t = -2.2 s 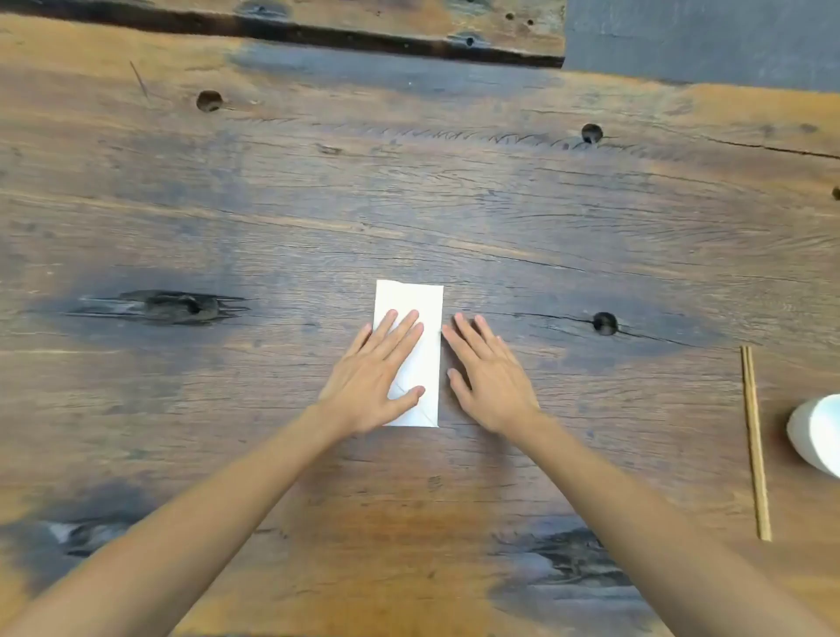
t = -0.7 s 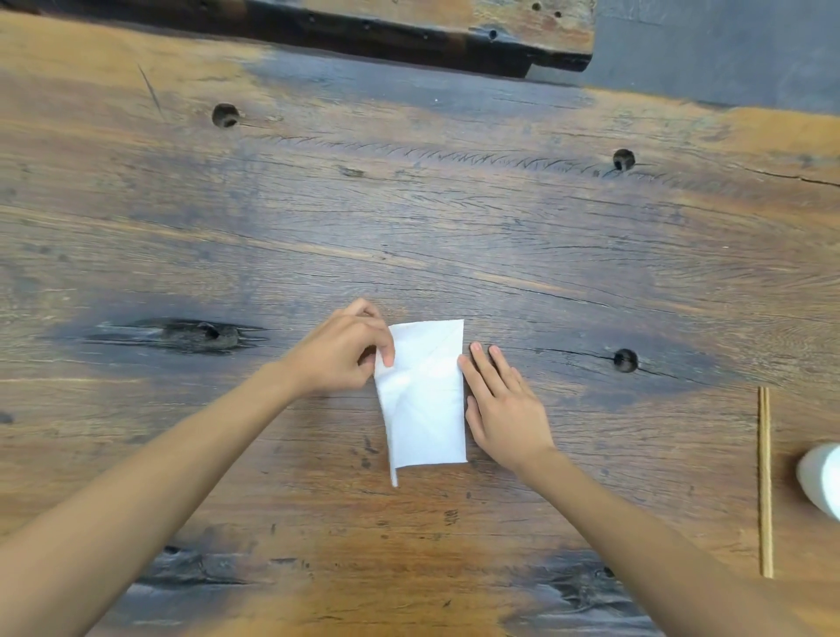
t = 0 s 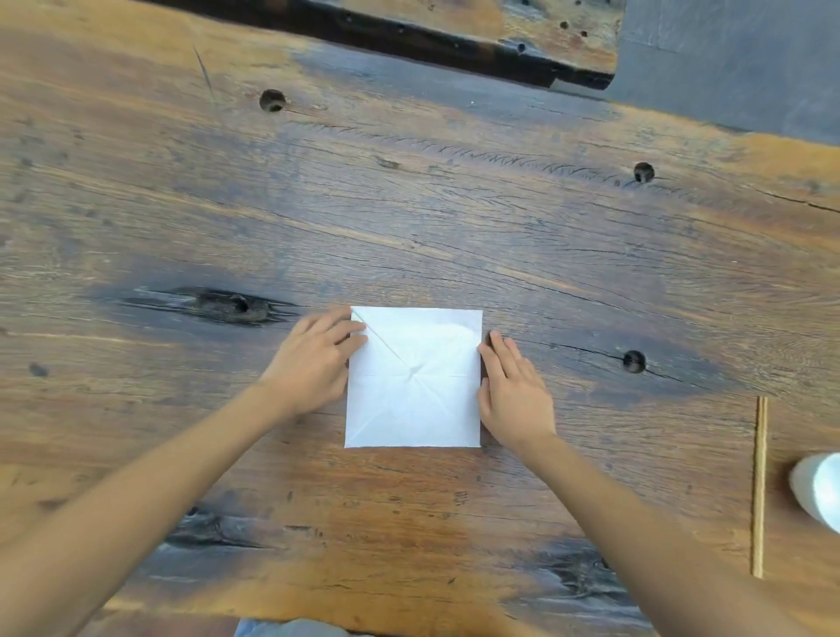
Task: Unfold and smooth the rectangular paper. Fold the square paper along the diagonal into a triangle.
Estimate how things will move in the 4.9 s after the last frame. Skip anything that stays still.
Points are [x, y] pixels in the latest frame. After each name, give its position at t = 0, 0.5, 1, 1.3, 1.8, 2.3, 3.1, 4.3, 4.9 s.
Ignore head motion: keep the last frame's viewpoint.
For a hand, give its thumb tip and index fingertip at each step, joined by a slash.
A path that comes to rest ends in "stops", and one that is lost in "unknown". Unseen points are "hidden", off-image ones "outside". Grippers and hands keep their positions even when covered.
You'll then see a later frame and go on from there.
white paper napkin: [415, 377] [412, 376] [412, 376] [412, 376] [412, 376] [412, 376] [399, 378] [437, 397] [432, 400]
left hand: [333, 369]/[357, 342] [395, 371]/[384, 323] [384, 350]/[361, 299] [402, 375]/[393, 329] [388, 394]/[368, 340] [365, 426]/[333, 358] [346, 329]/[336, 308] [437, 430]/[441, 424] [458, 457]/[460, 449]
right hand: [489, 381]/[487, 343] [431, 375]/[446, 329] [479, 365]/[506, 328] [425, 362]/[440, 321] [448, 375]/[474, 333] [483, 429]/[513, 387] [477, 464]/[459, 436] [475, 476]/[462, 434] [487, 480]/[493, 439]

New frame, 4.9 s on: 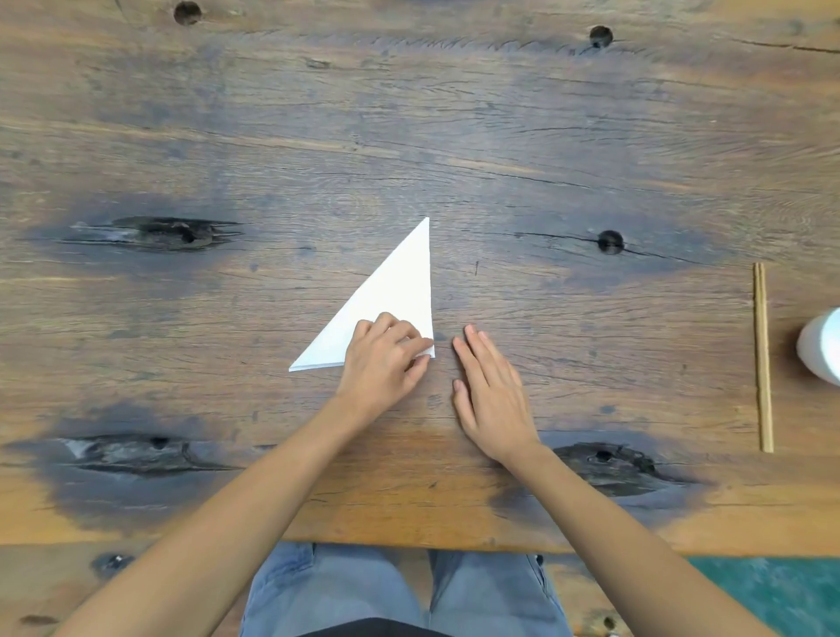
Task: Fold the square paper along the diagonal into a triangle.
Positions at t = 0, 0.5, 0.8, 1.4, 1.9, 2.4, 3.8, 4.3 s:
left hand: [425, 356]/[427, 349] [425, 358]/[425, 349] [424, 357]/[423, 347] [425, 356]/[425, 348] [420, 356]/[425, 323] [370, 362]/[370, 315] [412, 341]/[329, 313] [424, 349]/[321, 332]
right hand: [461, 380]/[463, 338] [462, 380]/[462, 341] [462, 381]/[454, 345] [462, 389]/[441, 350] stops

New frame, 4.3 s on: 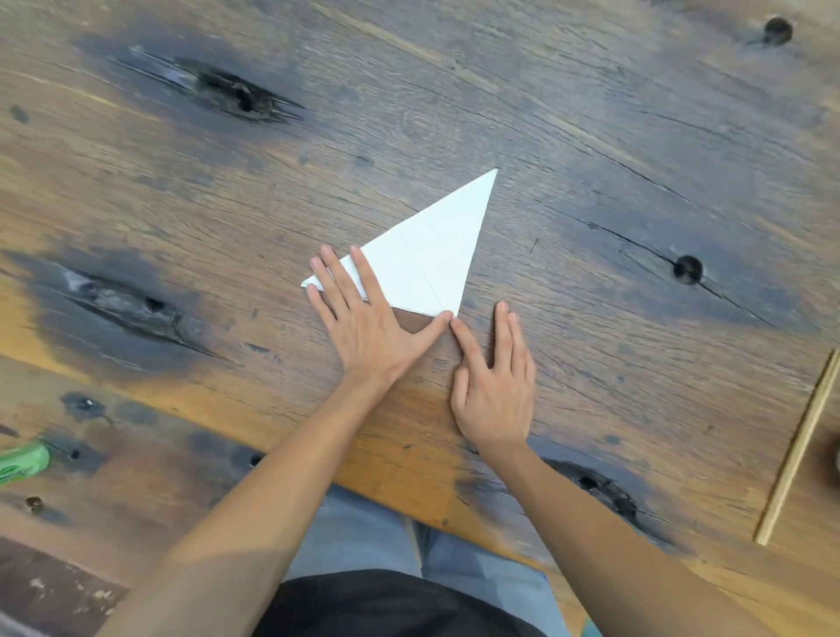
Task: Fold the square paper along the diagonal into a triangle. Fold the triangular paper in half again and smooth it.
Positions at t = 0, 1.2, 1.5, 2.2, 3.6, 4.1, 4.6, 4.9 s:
left hand: [449, 309]/[350, 253] [449, 312]/[349, 254] [450, 309]/[349, 251] [415, 293]/[339, 256] [342, 290]/[354, 266] [385, 282]/[400, 249] [381, 279]/[400, 248] [369, 292]/[396, 241]
right hand: [473, 364]/[464, 318] [457, 242]/[456, 193] [472, 228]/[474, 176] [471, 229]/[472, 178] [476, 212]/[498, 135] [474, 224]/[484, 187] [482, 213]/[475, 163] [457, 214]/[463, 165]

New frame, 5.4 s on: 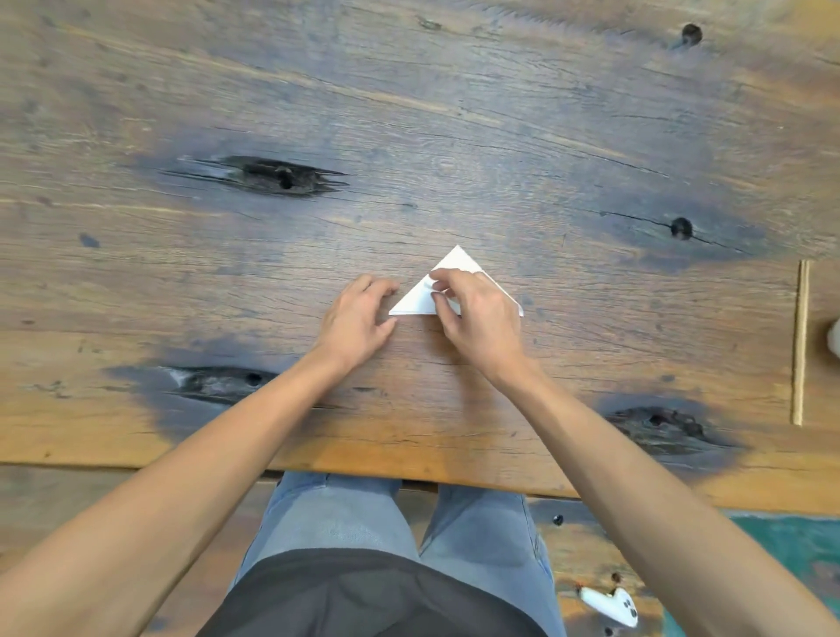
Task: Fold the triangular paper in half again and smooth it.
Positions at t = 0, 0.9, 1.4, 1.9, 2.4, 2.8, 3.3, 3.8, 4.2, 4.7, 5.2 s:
left hand: [395, 321]/[393, 287] [394, 319]/[397, 299] [392, 317]/[398, 300] [388, 332]/[392, 310] [409, 300]/[395, 298] [461, 274]/[460, 236] [452, 285]/[453, 238] [451, 289]/[453, 237] [451, 286]/[452, 237] [451, 290]/[452, 237] [449, 294]/[451, 238]
right hand: [440, 294]/[434, 274] [413, 313]/[413, 298] [423, 318]/[410, 301] [442, 292]/[442, 270] [460, 275]/[463, 252] [475, 274]/[476, 246] [466, 291]/[473, 258] [456, 293]/[472, 256] [483, 310]/[501, 273] [522, 312]/[542, 276] [451, 293]/[462, 253]

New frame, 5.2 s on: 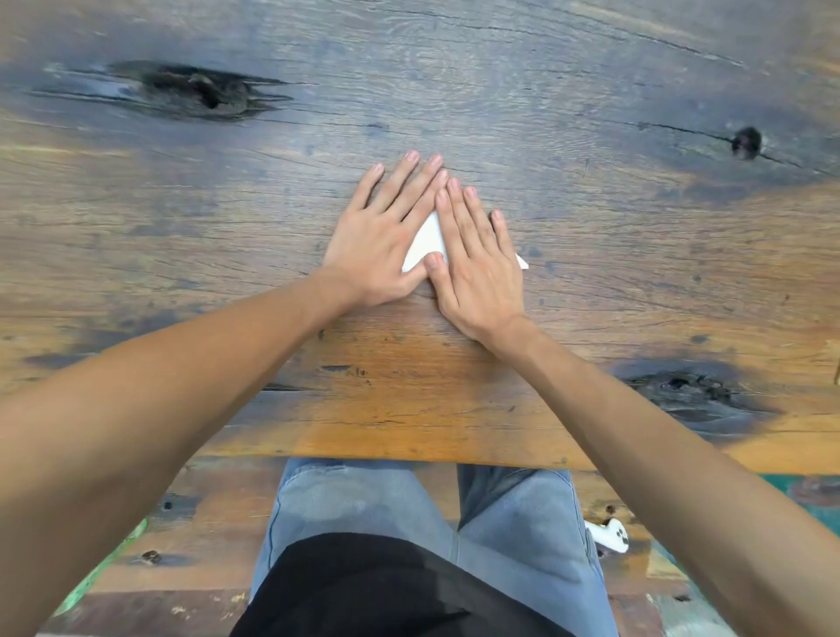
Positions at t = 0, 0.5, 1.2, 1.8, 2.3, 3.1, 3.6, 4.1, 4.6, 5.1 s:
white paper napkin: [433, 240] [433, 240] [433, 240] [443, 241] [446, 245] [506, 257] [625, 282] [758, 298] [815, 296] [809, 288]
left hand: [435, 249]/[435, 172] [401, 260]/[424, 209] [349, 305]/[377, 263] [402, 247]/[392, 214] [417, 253]/[408, 206] [471, 242]/[472, 248] [600, 265]/[592, 269] [726, 269]/[720, 268] [824, 243]/[808, 243] [812, 236]/[800, 231]
right hand: [437, 248]/[451, 193] [444, 248]/[450, 194] [496, 270]/[510, 219] [495, 233]/[504, 189] [461, 219]/[471, 205] [529, 246]/[529, 242] [659, 289]/[662, 301] [781, 323]/[764, 327] [810, 326]/[799, 335] [811, 318]/[802, 332]

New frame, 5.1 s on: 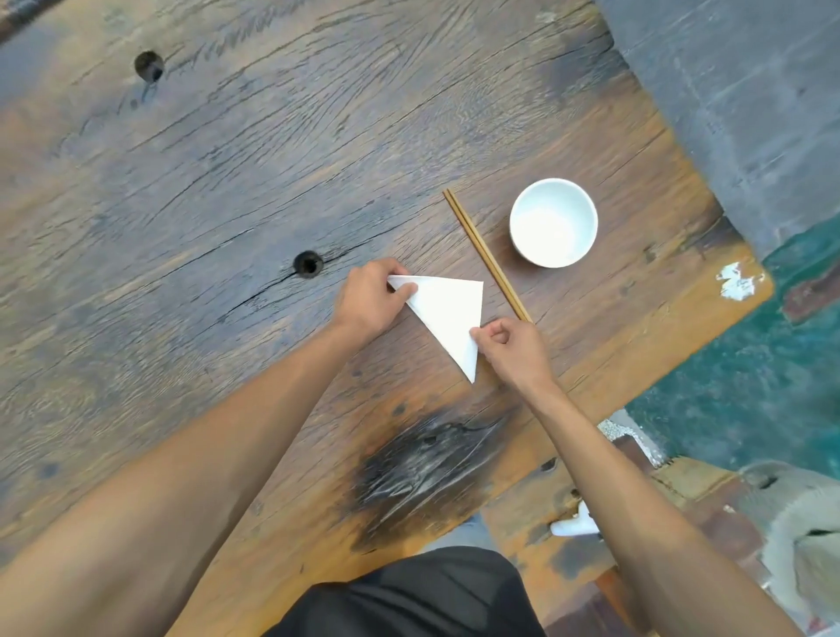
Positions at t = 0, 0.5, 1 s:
left hand: [409, 284]/[404, 281] [429, 319]/[424, 279] [405, 312]/[395, 269]
right hand: [472, 328]/[477, 341] [452, 330]/[472, 291] [443, 337]/[467, 294]

